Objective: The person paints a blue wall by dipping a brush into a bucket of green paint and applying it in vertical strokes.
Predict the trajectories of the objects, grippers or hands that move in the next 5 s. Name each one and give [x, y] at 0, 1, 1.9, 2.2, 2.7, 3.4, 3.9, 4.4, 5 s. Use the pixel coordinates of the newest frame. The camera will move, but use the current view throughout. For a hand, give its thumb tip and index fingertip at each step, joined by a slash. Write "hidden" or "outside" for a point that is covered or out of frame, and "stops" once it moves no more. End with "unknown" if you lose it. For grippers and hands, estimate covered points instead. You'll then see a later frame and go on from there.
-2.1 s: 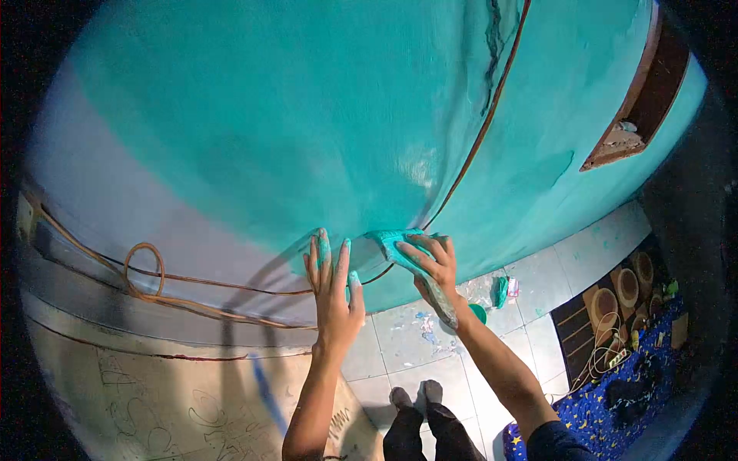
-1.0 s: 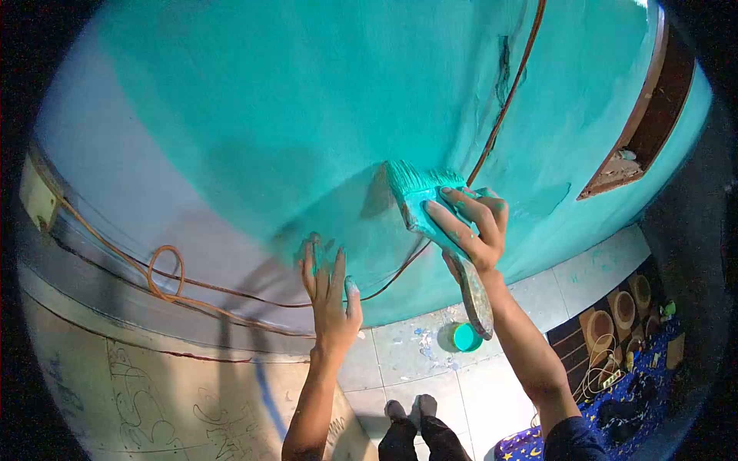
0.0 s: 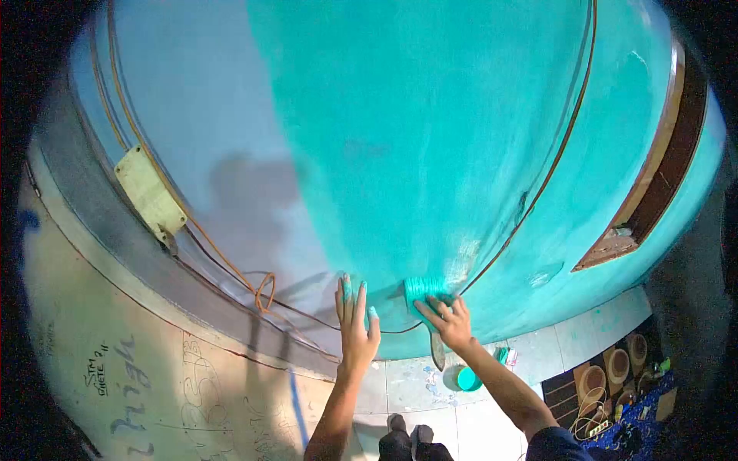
wide paintbrush with green-coated bristles: [431, 313] [413, 201] [358, 148] [372, 173] [370, 142] [383, 146] [411, 302] [490, 385] [499, 406]
left hand: [370, 310]/[361, 281] [332, 244]/[319, 198] [307, 230]/[301, 190] [313, 232]/[305, 190] [313, 233]/[305, 191] unknown
right hand: [431, 317]/[416, 303] [413, 214]/[380, 182] [358, 162]/[325, 108] [375, 189]/[348, 158] [371, 161]/[335, 122] [378, 150]/[354, 100] [415, 309]/[393, 290] [491, 390]/[484, 371] [499, 409]/[493, 400]

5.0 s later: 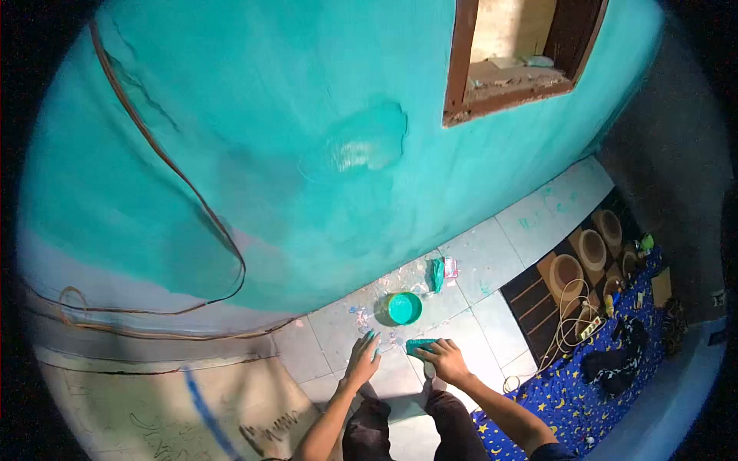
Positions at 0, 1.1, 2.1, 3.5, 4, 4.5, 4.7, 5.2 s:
wide paintbrush with green-coated bristles: [426, 354] [411, 319] [413, 324] stops
left hand: [378, 351]/[377, 330] [387, 335]/[392, 320] [385, 332]/[392, 318] unknown
right hand: [428, 358]/[414, 348] [416, 324]/[405, 319] stops

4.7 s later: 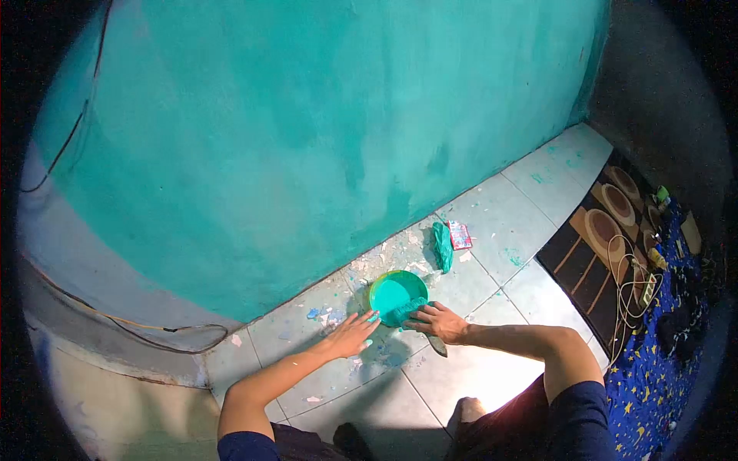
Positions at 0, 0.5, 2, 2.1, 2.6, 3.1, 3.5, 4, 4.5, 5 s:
wide paintbrush with green-coated bristles: [419, 320] [422, 319] [258, 202] [223, 157] [136, 17] outside hidden outside [140, 1] [133, 23]
left hand: [367, 344]/[377, 317] [366, 343]/[377, 317] [186, 239]/[171, 199] [165, 218]/[148, 177] unknown
right hand: [423, 331]/[404, 321] [427, 329]/[408, 321] [264, 216]/[234, 193] [231, 173]/[199, 151] [139, 35]/[112, 25] unknown

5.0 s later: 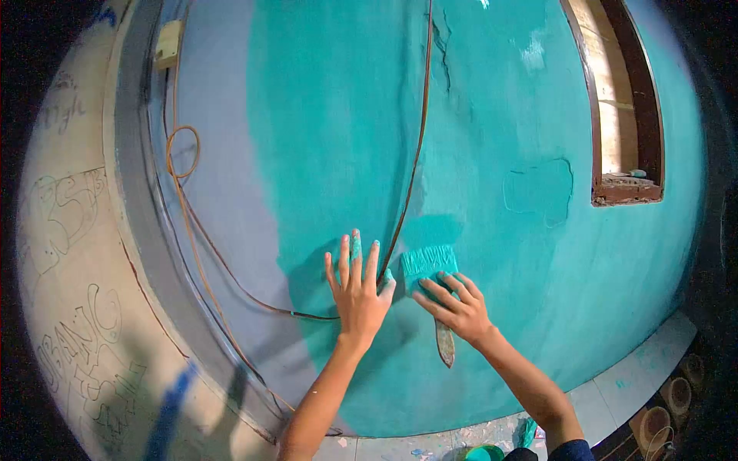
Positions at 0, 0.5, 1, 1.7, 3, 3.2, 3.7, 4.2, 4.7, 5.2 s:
wide paintbrush with green-coated bristles: [435, 289] [437, 296] [432, 307] [432, 274] [432, 318] [439, 322] [430, 344] [429, 341] [415, 328] [411, 329]
right hand: [434, 301]/[416, 289] [435, 308]/[417, 297] [431, 319]/[413, 309] [430, 288]/[412, 273] [431, 325]/[414, 315] [440, 325]/[427, 312] [432, 351]/[416, 339] [425, 344]/[408, 336] [413, 333]/[395, 326] [409, 331]/[394, 327]

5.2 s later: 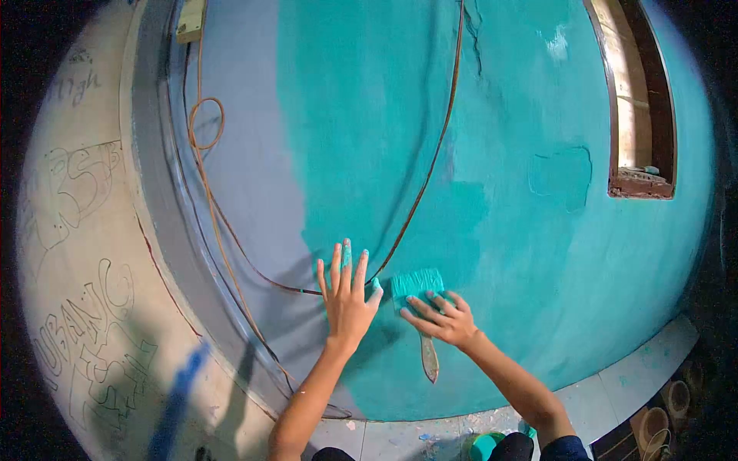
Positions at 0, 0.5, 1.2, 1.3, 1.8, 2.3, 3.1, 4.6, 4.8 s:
wide paintbrush with green-coated bristles: [421, 311] [417, 322] [442, 304] [441, 328] [451, 248] [440, 357] [493, 407] [495, 457] [495, 455]
left hand: [373, 284]/[365, 250] [369, 287]/[361, 251] [371, 292]/[363, 258] [372, 289]/[362, 256] [370, 285]/[358, 254] [377, 297]/[367, 266] [451, 391]/[461, 369] outside/[462, 447] outside/[462, 446]
right hand: [420, 313]/[404, 308] [416, 326]/[400, 319] [440, 311]/[425, 299] [440, 329]/[424, 321] [448, 254]/[434, 240] [440, 362]/[424, 356] [496, 411]/[480, 405] outside/[486, 456] outside/[486, 456]

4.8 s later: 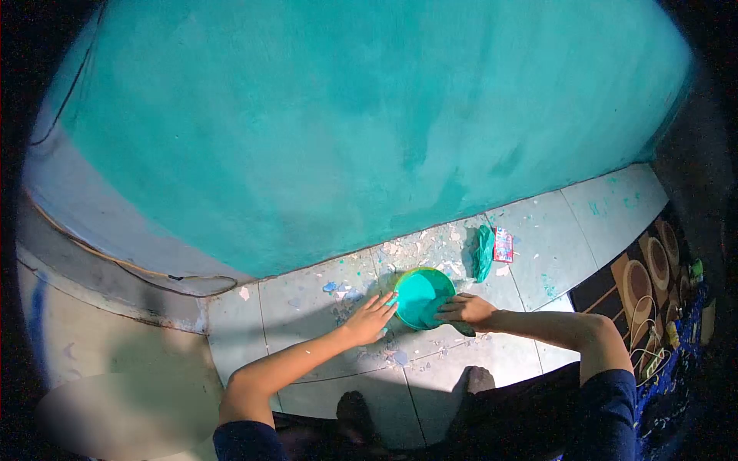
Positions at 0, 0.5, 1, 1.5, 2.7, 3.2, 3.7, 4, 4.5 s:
wide paintbrush with green-coated bristles: [446, 311] [458, 312] [457, 315] [466, 306] [463, 315] [442, 306] [353, 276] [240, 209] hidden
left hand: [381, 329]/[396, 302] [382, 331]/[395, 302] [383, 330]/[395, 301] [398, 325]/[400, 299] [393, 324]/[395, 300] [381, 313]/[381, 284] [273, 305]/[261, 264] [172, 242]/[159, 194] unknown
right hand: [451, 321]/[434, 314] [470, 320]/[450, 311] [465, 323]/[442, 319] [472, 315]/[451, 308] [470, 319]/[450, 315] [448, 313]/[425, 305] [364, 282]/[333, 275] [260, 222]/[216, 223] unknown

